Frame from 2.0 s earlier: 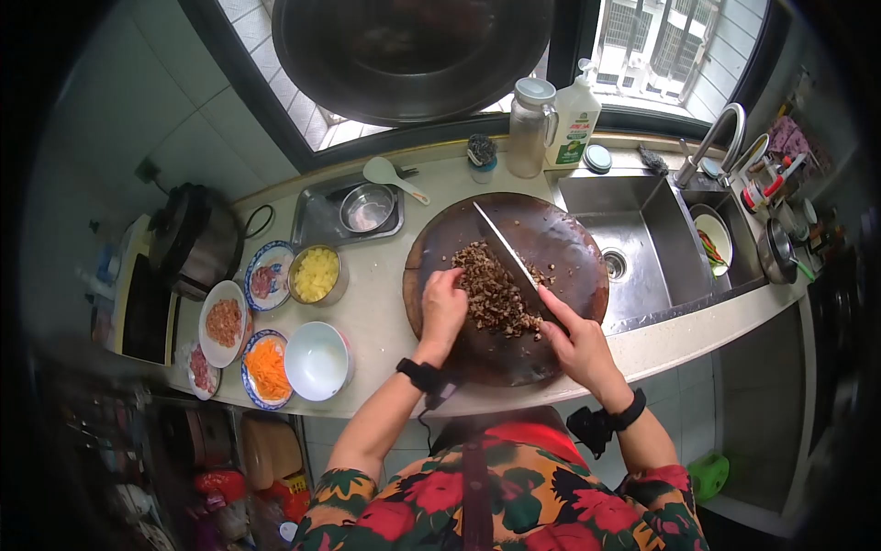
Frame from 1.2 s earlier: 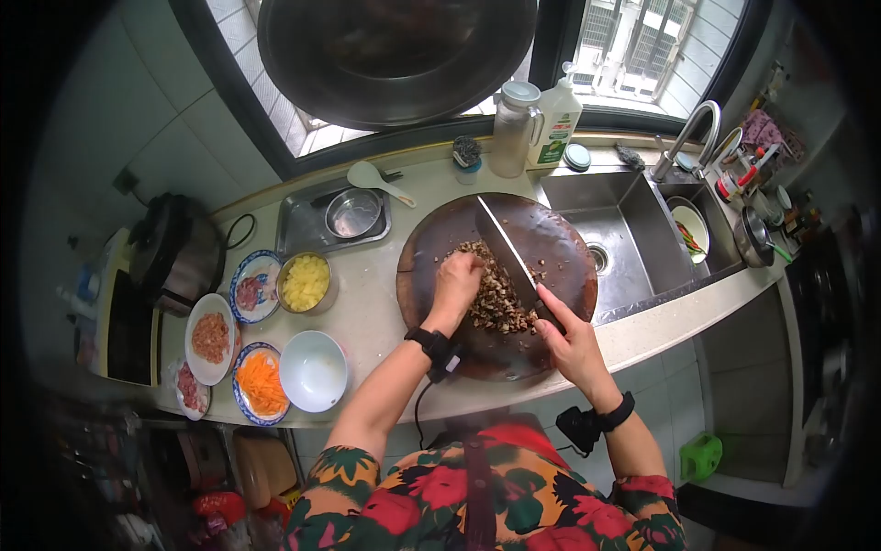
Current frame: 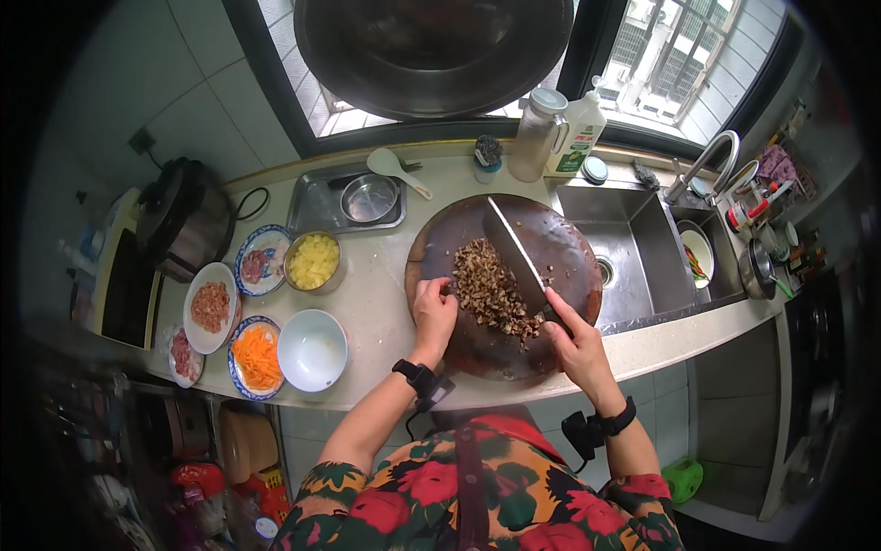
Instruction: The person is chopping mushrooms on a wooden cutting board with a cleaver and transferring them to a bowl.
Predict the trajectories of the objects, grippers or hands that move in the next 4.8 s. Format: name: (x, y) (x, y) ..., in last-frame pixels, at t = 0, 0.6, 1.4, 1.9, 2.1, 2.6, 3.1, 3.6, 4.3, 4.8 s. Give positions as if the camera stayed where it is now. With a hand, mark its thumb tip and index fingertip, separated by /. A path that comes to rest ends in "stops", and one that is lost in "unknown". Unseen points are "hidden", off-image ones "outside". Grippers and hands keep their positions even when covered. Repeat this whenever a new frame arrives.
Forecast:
steel cleaver with wooden handle: (516, 256) (511, 259) (575, 279) (538, 273) (507, 268) (507, 253) (528, 263) (571, 298) (546, 312) (514, 263)
left hand: (448, 293)/(448, 278) (455, 289)/(463, 283) (447, 295)/(451, 287) (447, 293)/(451, 286) (446, 294)/(451, 288) (447, 294)/(453, 287) (534, 350)/(534, 303) (522, 304)/(504, 255) (524, 336)/(529, 311) (472, 296)/(476, 276)
right hand: (545, 326)/(548, 291) (545, 334)/(547, 296) (598, 337)/(604, 310) (552, 346)/(565, 312) (542, 344)/(548, 307) (538, 325)/(542, 290) (563, 322)/(568, 296) (603, 364)/(608, 335) (547, 379)/(566, 353) (536, 351)/(546, 312)

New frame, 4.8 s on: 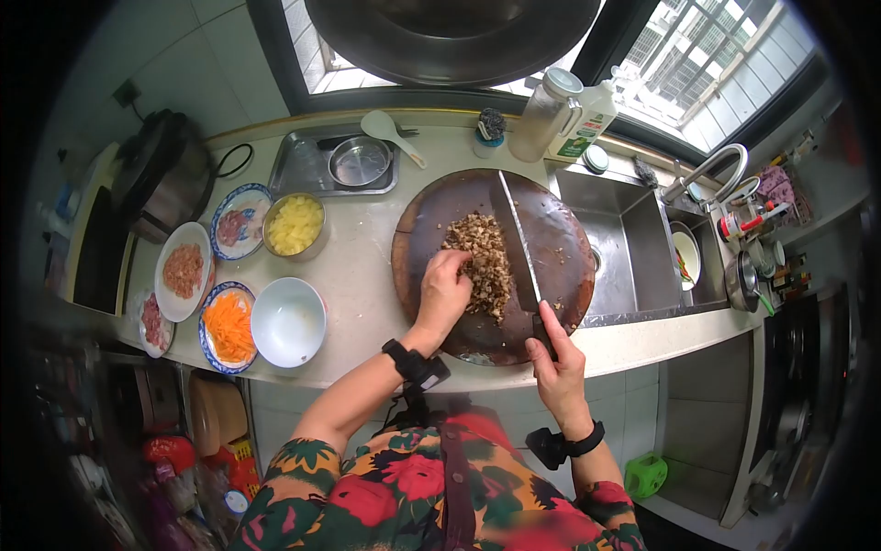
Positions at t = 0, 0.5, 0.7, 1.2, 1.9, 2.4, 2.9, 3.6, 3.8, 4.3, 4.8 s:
steel cleaver with wooden handle: (516, 245) (502, 239) (506, 247) (506, 241) (526, 226) (520, 257) (526, 261) (532, 254) (524, 255) (526, 253) (518, 254)
left hand: (464, 274)/(470, 254) (474, 299)/(471, 265) (476, 280)/(479, 258) (480, 328)/(479, 315) (490, 252)/(491, 236) (460, 266)/(457, 249) (441, 272)/(440, 259) (444, 275)/(442, 261) (472, 269)/(467, 253) (435, 268)/(437, 260) (436, 265)/(436, 259)
right hand: (531, 339)/(546, 300) (530, 317)/(538, 278) (533, 317)/(539, 282) (540, 307)/(544, 269) (557, 309)/(561, 268) (552, 314)/(551, 281) (560, 314)/(556, 281) (566, 309)/(560, 275) (561, 308)/(558, 275) stops

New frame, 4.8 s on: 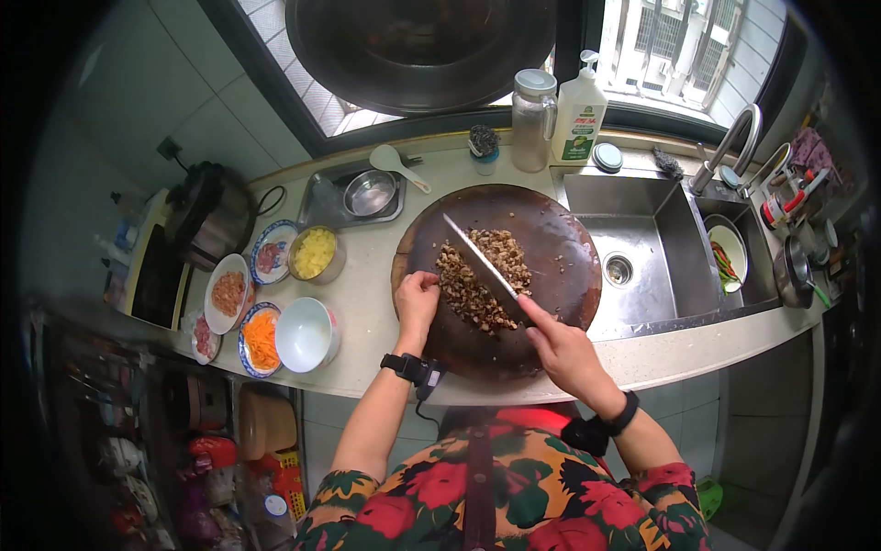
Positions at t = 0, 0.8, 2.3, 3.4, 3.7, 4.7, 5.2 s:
steel cleaver with wooden handle: (483, 266) (498, 267) (598, 232) (471, 255) (471, 252) (512, 251) (562, 312)
left hand: (434, 284)/(434, 277) (432, 284)/(432, 278) (434, 285)/(435, 280) (436, 286)/(438, 282) (438, 286)/(439, 282) (446, 293)/(445, 283) (481, 339)/(474, 303)
right hand: (535, 327)/(527, 291) (552, 309)/(542, 283) (632, 282)/(633, 260) (511, 320)/(509, 280) (509, 320)/(509, 281) (544, 326)/(552, 290) (573, 376)/(588, 356)

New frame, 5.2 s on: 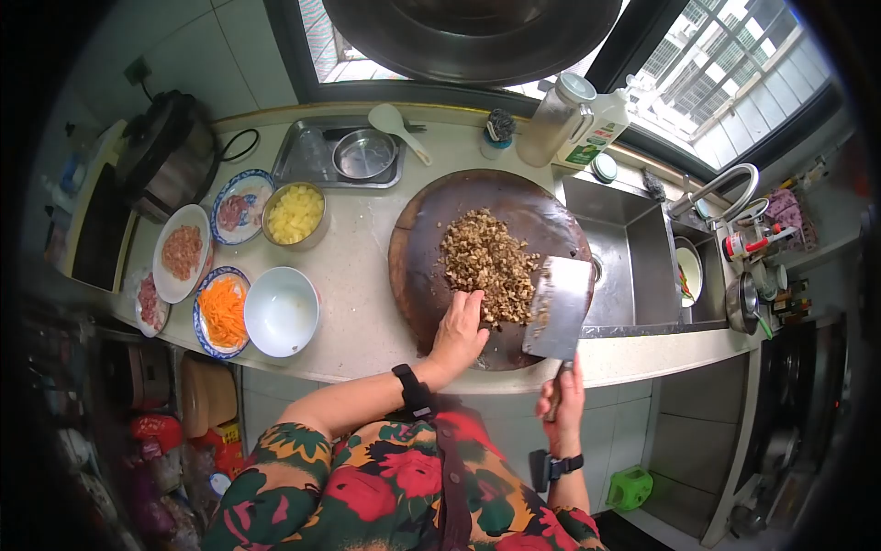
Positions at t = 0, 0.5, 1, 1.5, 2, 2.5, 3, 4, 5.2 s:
steel cleaver with wooden handle: (559, 309) (522, 278) (491, 252) (513, 238) (496, 249) (594, 255) (546, 266) (511, 244) (510, 240)
pile of chopped mushrooms: (489, 264) (477, 247) (481, 262) stops
left hand: (483, 328)/(481, 291) (494, 280)/(493, 252) (465, 269)/(461, 251) (440, 270)/(445, 264) (458, 263)/(456, 254) (443, 259)/(445, 255) (508, 319)/(508, 313) (447, 267)/(449, 262) (436, 271)/(435, 269)
right hand: (567, 369)/(577, 351) (521, 368)/(541, 331) (519, 317)/(526, 279) (539, 315)/(542, 278) (534, 309)/(538, 273) (601, 318)/(610, 291) (566, 332)/(570, 305) (540, 318)/(543, 280) (541, 310)/(543, 275)

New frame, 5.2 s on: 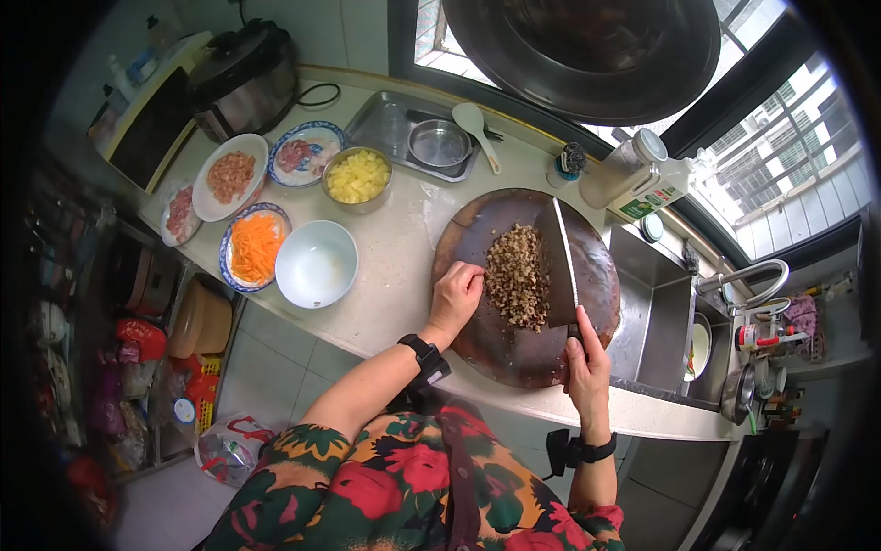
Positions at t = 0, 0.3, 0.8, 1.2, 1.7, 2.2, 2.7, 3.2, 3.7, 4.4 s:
steel cleaver with wooden handle: (559, 264) (550, 265) (554, 262) (544, 268) (569, 266) (588, 274) (550, 257) (563, 254) (530, 267) (568, 263)
left hand: (479, 273)/(479, 271) (479, 274)/(479, 271) (479, 274)/(479, 272) (480, 277)/(479, 274) (480, 270)/(481, 267) (541, 232)/(536, 227) (511, 271)/(514, 259) (512, 271)/(521, 258) (485, 270)/(492, 259) (525, 293)/(534, 267)
right hand: (568, 337)/(578, 306) (566, 334)/(575, 303) (565, 335)/(577, 303) (556, 336)/(567, 305) (591, 328)/(593, 303) (605, 325)/(604, 313) (560, 347)/(574, 311) (568, 338)/(584, 302) (542, 342)/(554, 307) (569, 341)/(582, 308)

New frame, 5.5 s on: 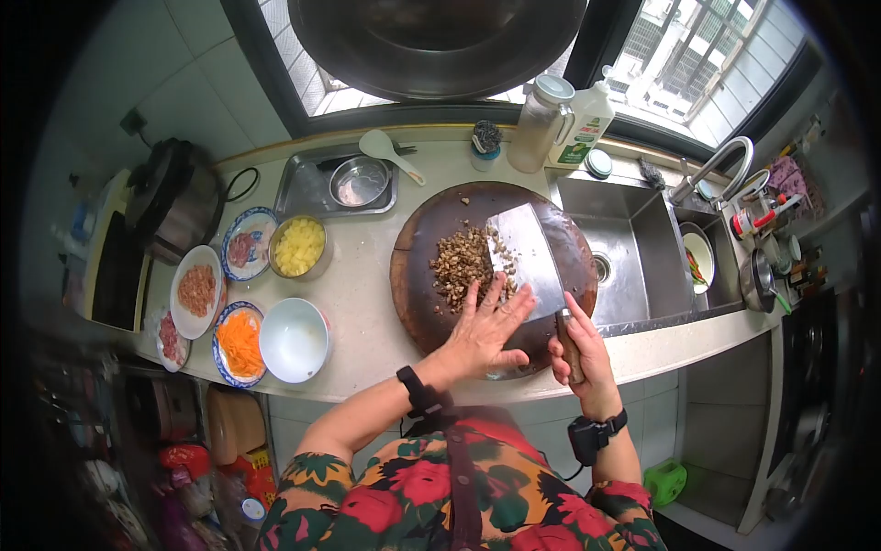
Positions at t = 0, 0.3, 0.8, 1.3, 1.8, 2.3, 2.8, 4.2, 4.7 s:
steel cleaver with wooden handle: (527, 263) (546, 303) (598, 295) (551, 266) (550, 267) (550, 267) (550, 267) (566, 268) (522, 313)
left hand: (531, 361)/(530, 297) (514, 305)/(505, 248) (464, 214)/(469, 199) (501, 340)/(507, 337) (500, 405)/(501, 402) (500, 404)/(507, 396) (508, 336)/(505, 327) (460, 283)/(449, 264) (526, 293)/(503, 267)
right hand: (573, 318)/(569, 292) (600, 363)/(592, 335) (611, 359)/(621, 338) (568, 318)/(580, 295) (558, 379)/(560, 378) (514, 341)/(520, 339) (520, 327)/(517, 323) (582, 333)/(589, 315) (537, 377)/(540, 354)

